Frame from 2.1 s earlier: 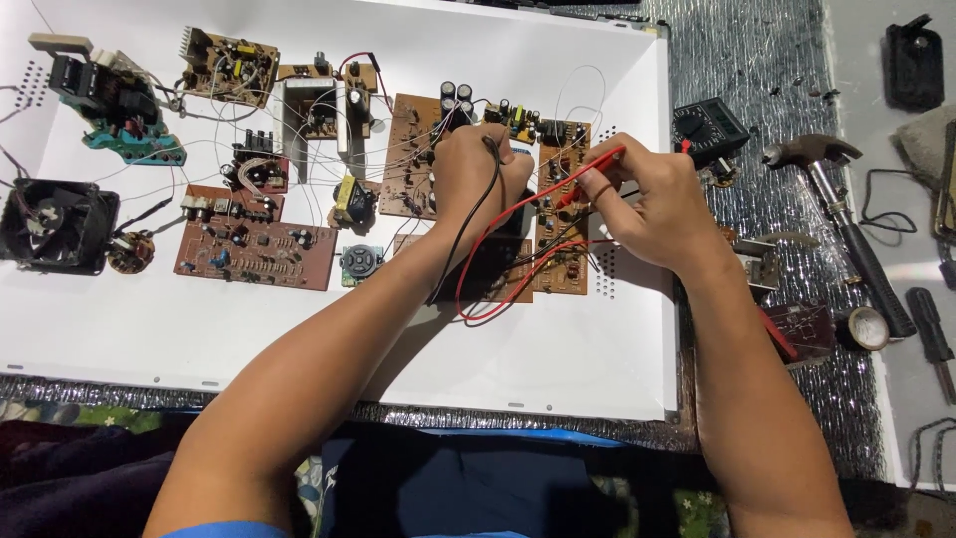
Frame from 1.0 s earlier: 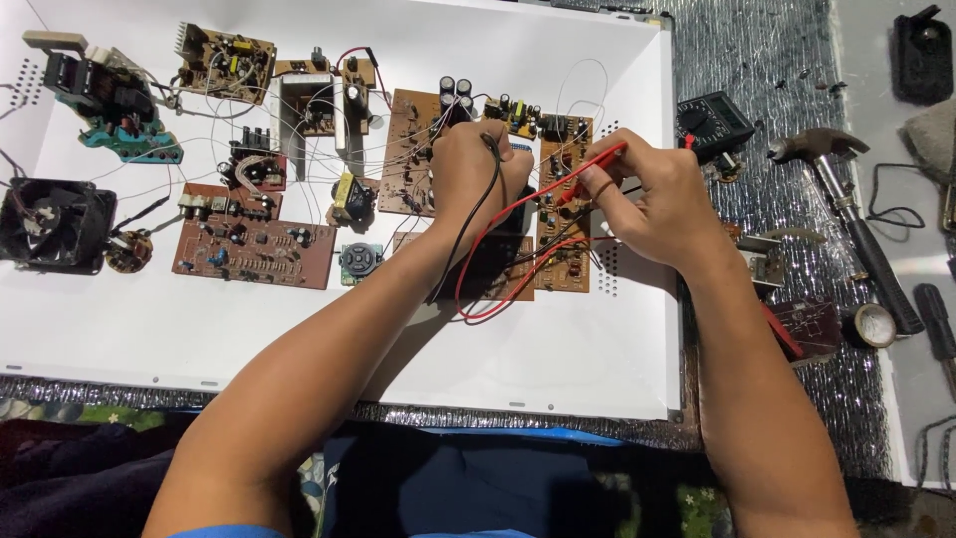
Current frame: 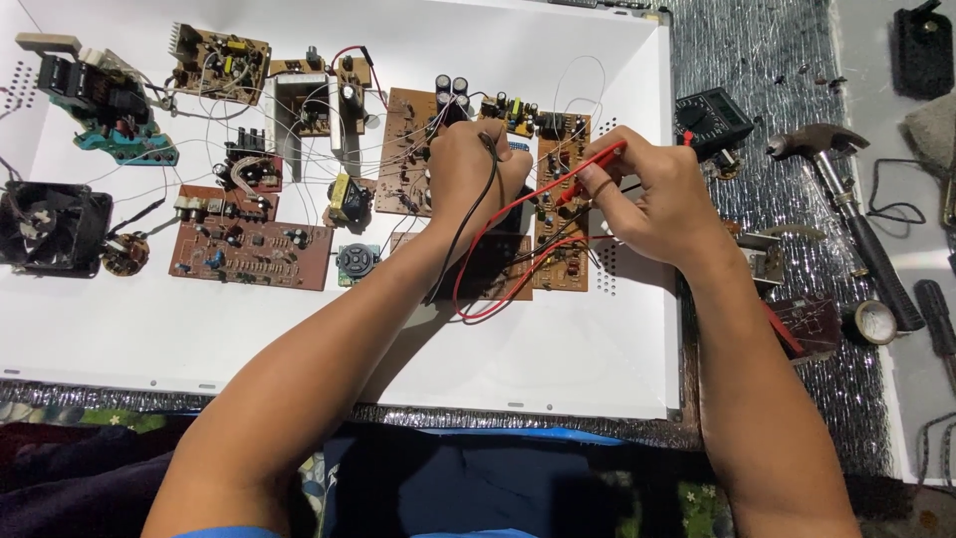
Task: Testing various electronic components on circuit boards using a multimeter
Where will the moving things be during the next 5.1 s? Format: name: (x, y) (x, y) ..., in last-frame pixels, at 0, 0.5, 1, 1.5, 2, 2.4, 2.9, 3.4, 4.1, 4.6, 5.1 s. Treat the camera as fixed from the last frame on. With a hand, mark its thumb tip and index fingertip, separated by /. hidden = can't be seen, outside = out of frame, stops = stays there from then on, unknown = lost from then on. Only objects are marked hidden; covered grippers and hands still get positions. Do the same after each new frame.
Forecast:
red multimeter probe with lead: (592, 175) (592, 176) (588, 175) (588, 176) (587, 174) (587, 173) (592, 173) (598, 167) (595, 166) (595, 167) (616, 162)
black multimeter probe with lead: (488, 145) (488, 147) (488, 146) (488, 148) (493, 148) (502, 151) (489, 151) (501, 162) (501, 165) (499, 164) (485, 157)
left hand: (498, 160)/(494, 172) (500, 163)/(495, 176) (497, 165)/(492, 175) (499, 167)/(496, 177) (504, 165)/(502, 178) (514, 152)/(505, 177) (508, 154)/(499, 178) (519, 159)/(513, 187) (523, 165)/(518, 191) (522, 168)/(516, 188) (528, 151)/(505, 175)
right hand: (584, 167)/(582, 168) (586, 167)/(582, 170) (581, 170)/(579, 173) (582, 167)/(580, 169) (585, 170)/(580, 169) (587, 172)/(579, 169) (589, 166)/(584, 169) (596, 161)/(590, 162) (598, 163)/(591, 161) (596, 165)/(591, 162) (617, 155)/(617, 154)

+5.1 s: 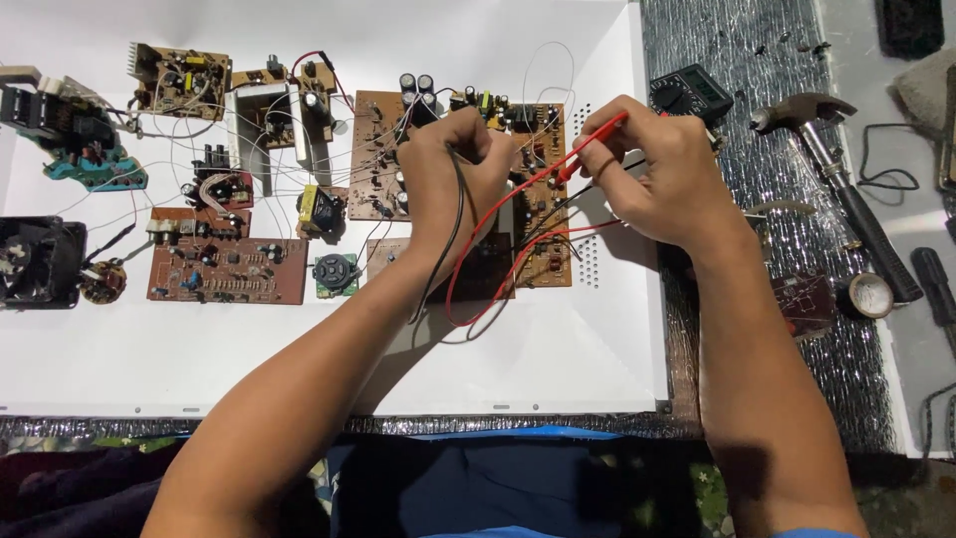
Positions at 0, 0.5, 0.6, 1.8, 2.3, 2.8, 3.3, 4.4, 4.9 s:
red multimeter probe with lead: (589, 151) (594, 153) (595, 156) (624, 206) (591, 281) (614, 213) (606, 159) (576, 169) (576, 168)
black multimeter probe with lead: (453, 155) (466, 164) (479, 172) (485, 183) (476, 174) (480, 179) (492, 186) stops
left hand: (498, 145)/(474, 173) (521, 138)/(502, 180) (537, 137)/(510, 184) (525, 143)/(507, 190) (518, 136)/(491, 185) (523, 144)/(496, 188) (529, 160)/(509, 197) stops
right hand: (588, 144)/(589, 142) (592, 151)/(591, 149) (594, 155)/(593, 154) (615, 190)/(605, 197) (564, 273)/(560, 291) (590, 203)/(590, 217) (588, 134)/(589, 141) (577, 159)/(579, 166) (577, 157)/(578, 167)

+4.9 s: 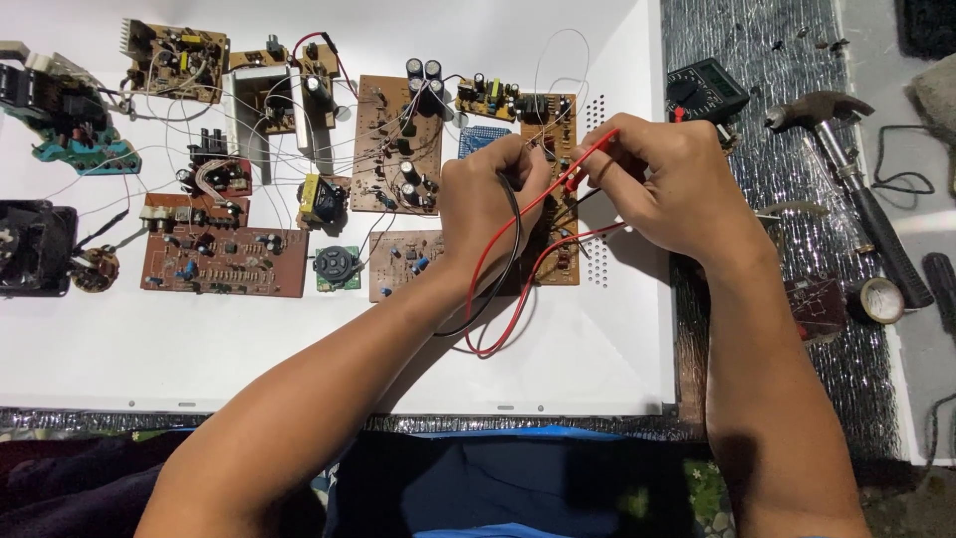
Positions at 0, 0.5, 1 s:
left hand: (533, 152)/(515, 196) (531, 151)/(514, 193) (536, 146)/(531, 181)

